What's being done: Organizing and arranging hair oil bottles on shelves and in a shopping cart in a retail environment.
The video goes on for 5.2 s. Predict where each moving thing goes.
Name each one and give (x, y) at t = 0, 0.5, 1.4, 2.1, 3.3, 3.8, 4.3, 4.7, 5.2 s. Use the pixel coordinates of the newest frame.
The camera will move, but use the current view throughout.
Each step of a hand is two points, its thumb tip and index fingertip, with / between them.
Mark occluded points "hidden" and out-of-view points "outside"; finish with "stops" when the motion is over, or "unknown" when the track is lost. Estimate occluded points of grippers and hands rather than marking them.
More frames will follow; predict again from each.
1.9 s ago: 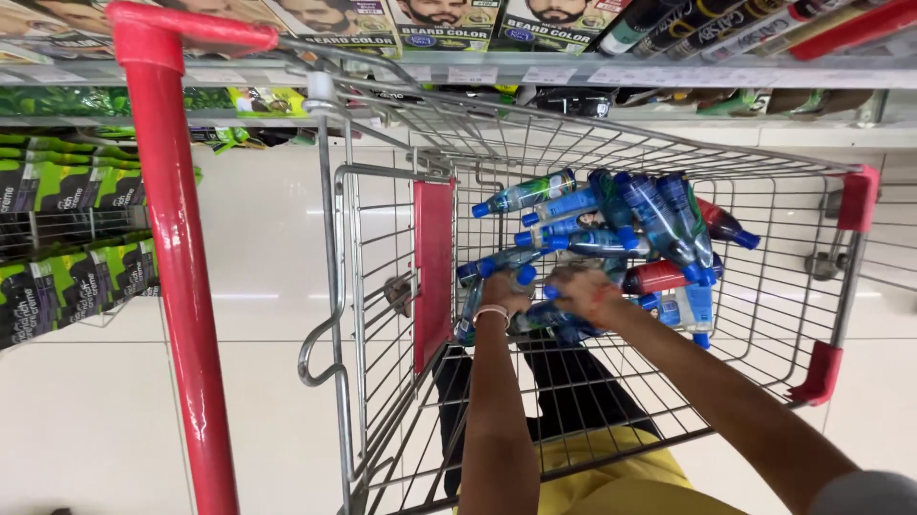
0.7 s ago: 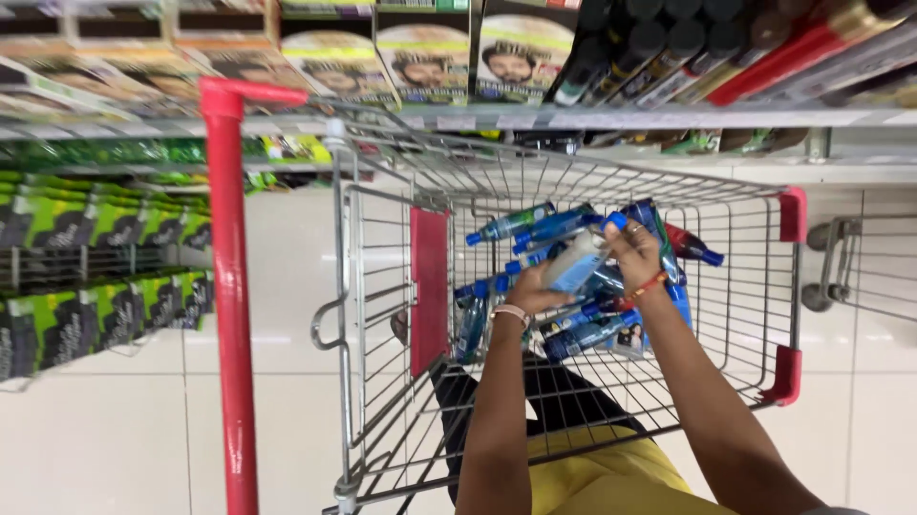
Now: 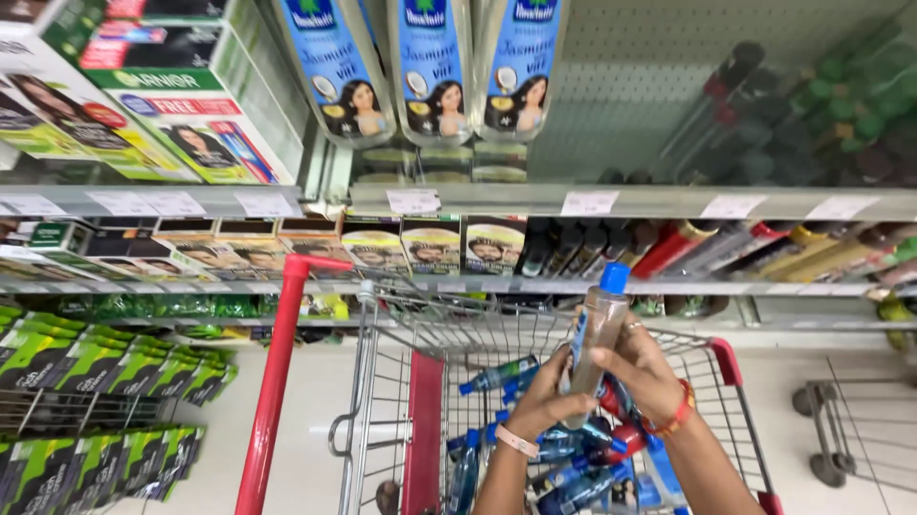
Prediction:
small clear jasmine hair oil bottle with blue cap: (595, 340) (652, 178) (610, 109) (608, 108) (602, 101) (597, 93) (595, 85) (596, 83) (587, 76)
left hand: (592, 400)/(586, 338) (642, 257)/(569, 181) (595, 184)/(564, 149) (586, 184)/(567, 150) (570, 180)/(554, 144) (564, 179)/(547, 140) (565, 179)/(551, 142) stops
right hand: (597, 349)/(597, 308) (622, 245)/(629, 193) (599, 179)/(600, 139) (594, 179)/(597, 143) (592, 170)/(596, 128) (586, 166)/(589, 119) (584, 158)/(584, 116) stops

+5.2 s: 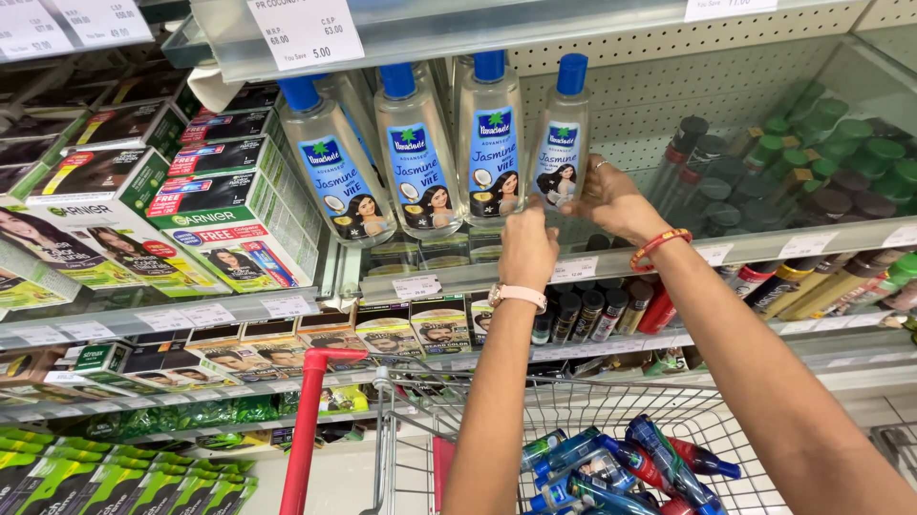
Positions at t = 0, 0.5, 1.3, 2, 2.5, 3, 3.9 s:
small clear jasmine hair oil bottle with blue cap: (560, 139) (567, 134) hidden hidden hidden hidden (562, 115)
small clear jasmine hair oil bottle with blue cap: hidden hidden hidden hidden (540, 469) (553, 432) (621, 339)
left hand: (552, 231)/(539, 201) (561, 235)/(544, 191) (522, 380)/(519, 370) (558, 492)/(552, 489) (563, 502)/(555, 482) (578, 469)/(539, 435) (612, 383)/(580, 342)
right hand: (565, 209)/(566, 165) (566, 196)/(563, 165) (625, 363)/(631, 351) (550, 473)/(533, 446) (531, 447)/(526, 441) (547, 433)/(547, 398) (593, 388)/(638, 318)

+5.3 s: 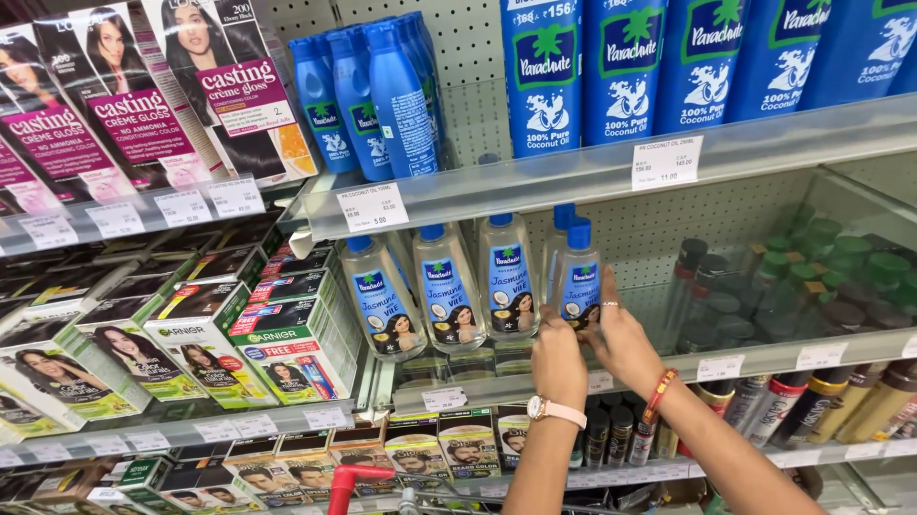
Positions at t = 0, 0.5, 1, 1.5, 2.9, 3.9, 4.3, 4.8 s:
small clear jasmine hair oil bottle with blue cap: (577, 280) (563, 266) (555, 258) (553, 256) hidden hidden hidden hidden
left hand: (571, 335)/(541, 305) (564, 319)/(563, 319) (561, 310)/(552, 311) (564, 307)/(566, 314) outside outside outside outside
right hand: (587, 334)/(616, 266) (579, 316)/(602, 252) (567, 297)/(589, 245) (567, 283)/(582, 240) outside outside outside outside

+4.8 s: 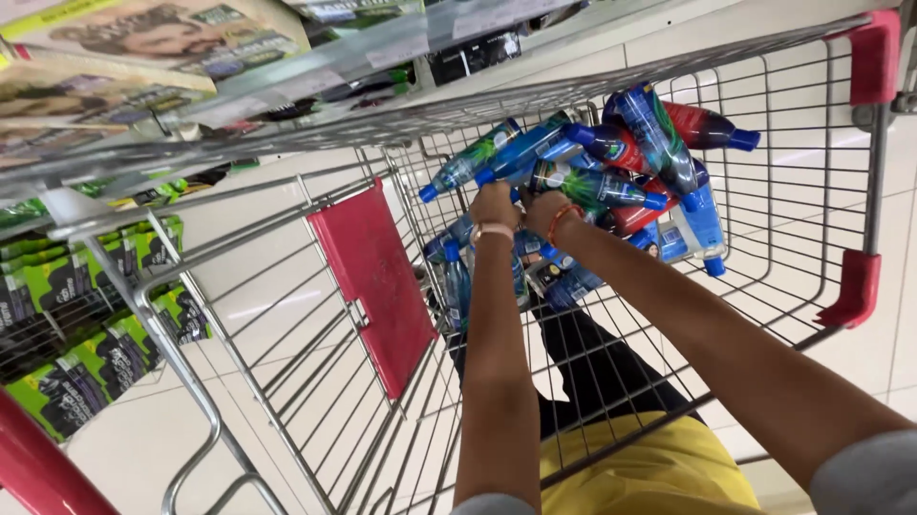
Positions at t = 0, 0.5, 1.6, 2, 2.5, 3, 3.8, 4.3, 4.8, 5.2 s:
small clear jasmine hair oil bottle with blue cap: hidden (521, 189) (483, 388) hidden hidden hidden hidden hidden hidden hidden
translucent blue hair oil bottle: (524, 147) (532, 143) (508, 171) stops
left hand: (513, 204)/(509, 192) (484, 209)/(482, 186) (518, 263)/(464, 221) (663, 383)/(383, 173) unknown
right hand: (527, 220)/(534, 217) (520, 228)/(517, 211) (577, 266)/(565, 234) (578, 228)/(607, 111) outside outside outside outside outside outside

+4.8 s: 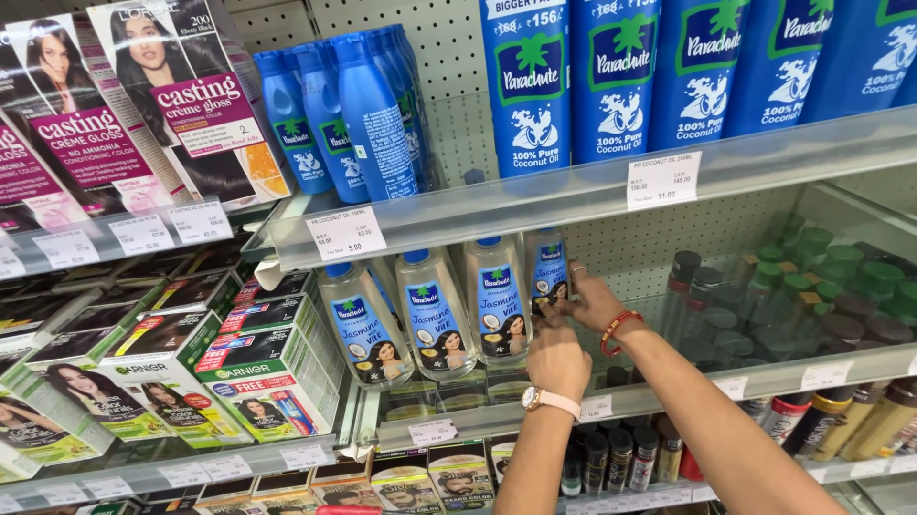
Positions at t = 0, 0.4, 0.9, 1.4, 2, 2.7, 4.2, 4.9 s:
left hand: (576, 350)/(540, 303) (585, 352)/(536, 303) (576, 345)/(538, 308) (543, 419)/(542, 393) outside outside outside outside
right hand: (557, 305)/(560, 268) (556, 298)/(558, 264) (560, 301)/(570, 253) (658, 397)/(664, 378) outside outside outside outside

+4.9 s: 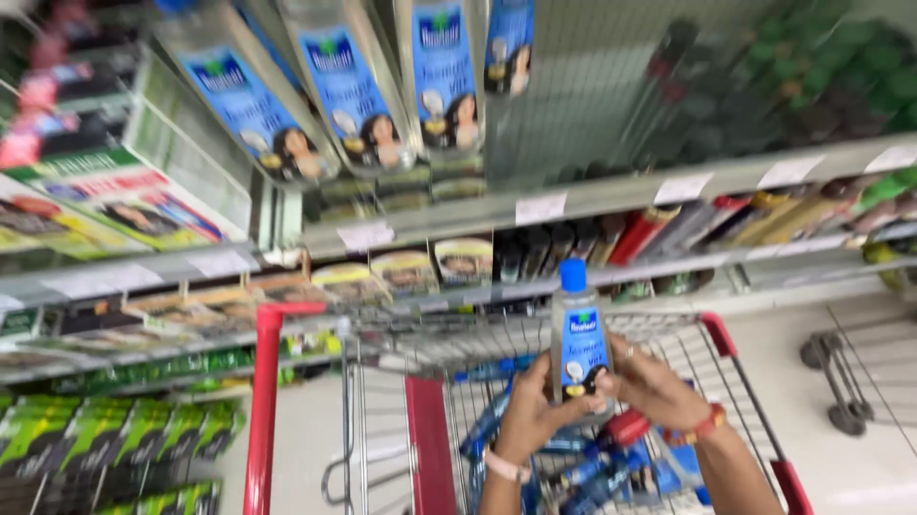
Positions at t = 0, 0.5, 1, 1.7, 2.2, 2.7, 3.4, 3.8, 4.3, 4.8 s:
small clear jasmine hair oil bottle with blue cap: (579, 340) (574, 218) (545, 118) (533, 115) (524, 109) (526, 110) (522, 100) (521, 95) hidden hidden
left hand: (597, 403)/(581, 357) (574, 280)/(532, 219) (543, 184)/(512, 141) (533, 208)/(528, 160) (554, 221)/(530, 155) (553, 217)/(529, 154) (555, 206)/(527, 142) (544, 190)/(529, 133) (527, 306)/(527, 279) (516, 452)/(515, 447)
right hand: (599, 382)/(588, 327) (564, 302)/(592, 210) (548, 195)/(578, 103) (542, 182)/(571, 96) (540, 162)/(563, 95) (536, 158)/(567, 99) (532, 146)/(560, 86) (553, 180)/(554, 123) (646, 304)/(653, 283) (666, 422)/(672, 411)

